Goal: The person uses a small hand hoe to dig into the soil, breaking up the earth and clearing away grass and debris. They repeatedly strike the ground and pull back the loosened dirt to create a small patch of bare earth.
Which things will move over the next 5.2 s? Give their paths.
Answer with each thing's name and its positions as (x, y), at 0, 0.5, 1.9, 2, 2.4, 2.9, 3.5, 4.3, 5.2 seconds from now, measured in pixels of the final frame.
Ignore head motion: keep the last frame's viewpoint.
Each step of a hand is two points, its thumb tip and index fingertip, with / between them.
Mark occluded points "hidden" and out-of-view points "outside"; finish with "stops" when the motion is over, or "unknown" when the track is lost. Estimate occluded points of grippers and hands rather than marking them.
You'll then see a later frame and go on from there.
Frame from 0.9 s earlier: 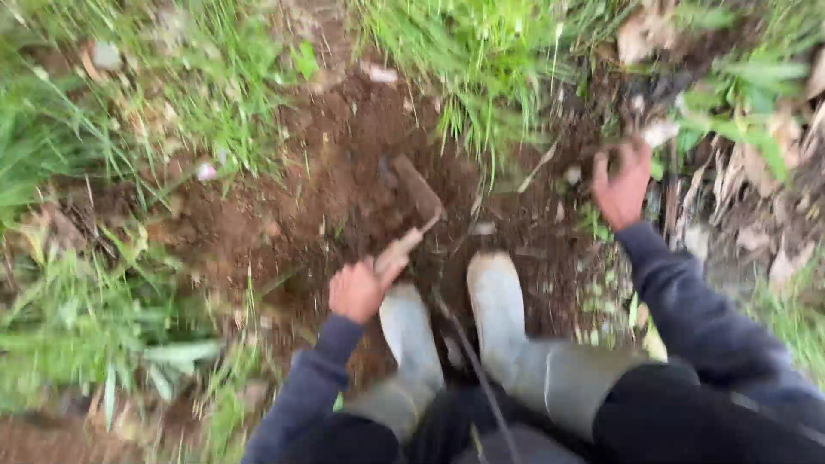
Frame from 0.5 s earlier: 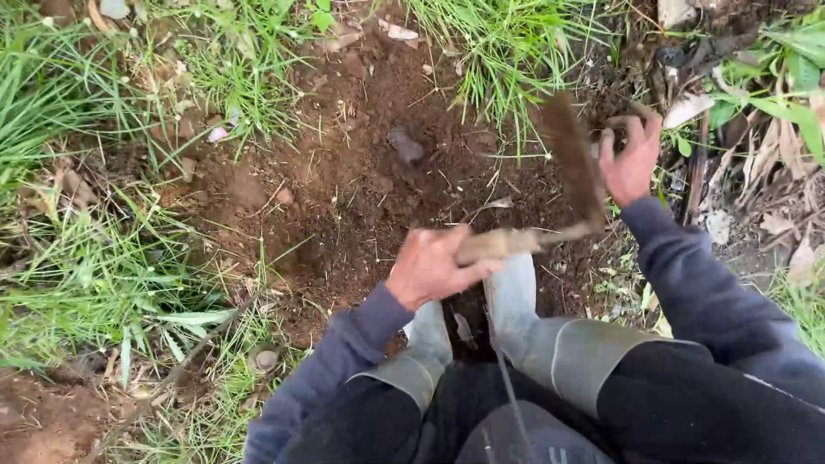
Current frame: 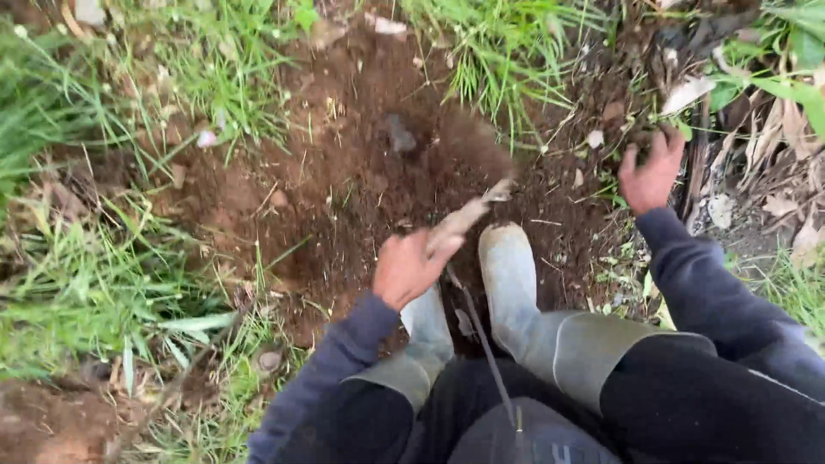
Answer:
small hand hoe with wooden handle: (477, 206) (455, 215) (444, 193) (442, 196) (417, 145) (366, 151) (315, 131) (327, 137) (219, 64)
left hand: (458, 245)/(429, 249) (434, 250)/(405, 261) (429, 228)/(403, 242) (431, 230)/(399, 247) (401, 187)/(408, 221) (362, 202)/(383, 227) (333, 184)/(307, 204) (338, 176)/(330, 192) (240, 139)/(240, 140)
right hand: (636, 145)/(636, 141) (635, 146)/(637, 140) (628, 152)/(637, 144) (628, 157)/(631, 153) (617, 131)/(621, 126) (505, 134)/(502, 130) (450, 83)/(456, 70) (506, 34)/(514, 35) (508, 34)/(521, 45)

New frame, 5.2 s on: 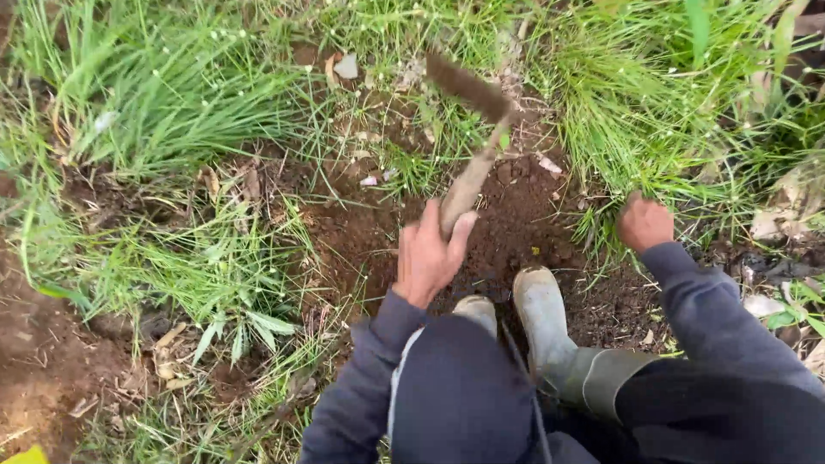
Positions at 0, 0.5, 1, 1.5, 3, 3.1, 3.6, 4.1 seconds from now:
small hand hoe with wooden handle: (477, 165) (427, 222) (445, 220) (422, 246) (401, 181) (394, 197) (367, 233) (486, 158)
left hand: (469, 218)/(450, 213) (425, 255)/(415, 269) (441, 250)/(418, 261) (427, 279)/(402, 297) (408, 208)/(385, 226) (403, 229)/(380, 249) (380, 261)/(374, 288) (493, 241)/(473, 222)
right hand: (631, 204)/(636, 215) (627, 205)/(627, 212) (625, 202)/(626, 204) (624, 204)/(628, 210) (625, 202)/(629, 207) (624, 205)/(627, 205) (625, 214)/(631, 224) (465, 201)/(469, 193)

